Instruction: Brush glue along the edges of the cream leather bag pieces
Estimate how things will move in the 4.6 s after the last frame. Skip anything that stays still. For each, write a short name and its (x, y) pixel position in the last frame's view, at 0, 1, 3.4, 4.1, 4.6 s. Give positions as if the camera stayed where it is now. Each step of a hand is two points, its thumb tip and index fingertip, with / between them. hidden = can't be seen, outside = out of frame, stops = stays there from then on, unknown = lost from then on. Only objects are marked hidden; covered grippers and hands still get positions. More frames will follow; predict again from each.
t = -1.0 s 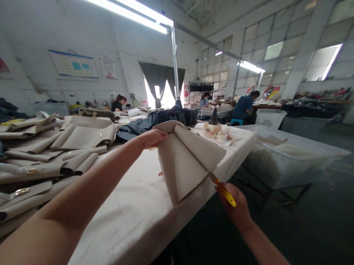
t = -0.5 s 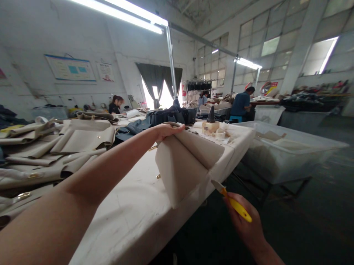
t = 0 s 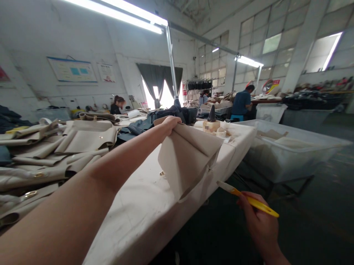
cream leather bag piece: (187, 158) (183, 166) (183, 169) stops
yellow-handled glue brush: (247, 199) (229, 177) (247, 142) (224, 185) (229, 181)
left hand: (182, 122)/(180, 122) (161, 144)/(161, 145) (162, 145)/(162, 150) stops
right hand: (243, 195)/(242, 195) (225, 173)/(226, 178) (247, 138)/(248, 141) (221, 181)/(223, 185) (221, 177)/(223, 181)

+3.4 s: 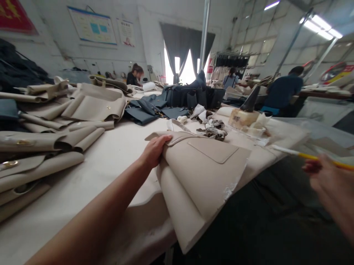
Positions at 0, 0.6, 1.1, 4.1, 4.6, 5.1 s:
cream leather bag piece: (198, 180) (198, 179) (198, 178) (195, 171) (205, 174) (201, 186)
yellow-handled glue brush: (315, 158) (279, 249) (283, 233) hidden hidden (327, 236)
left hand: (173, 136)/(171, 142) (172, 139)/(172, 143) (172, 139)/(172, 143) (183, 127)/(187, 121) (177, 146)/(178, 137) (163, 154)/(170, 148)
right hand: (316, 152)/(320, 159) (278, 244)/(270, 238) (268, 222)/(264, 221) unknown

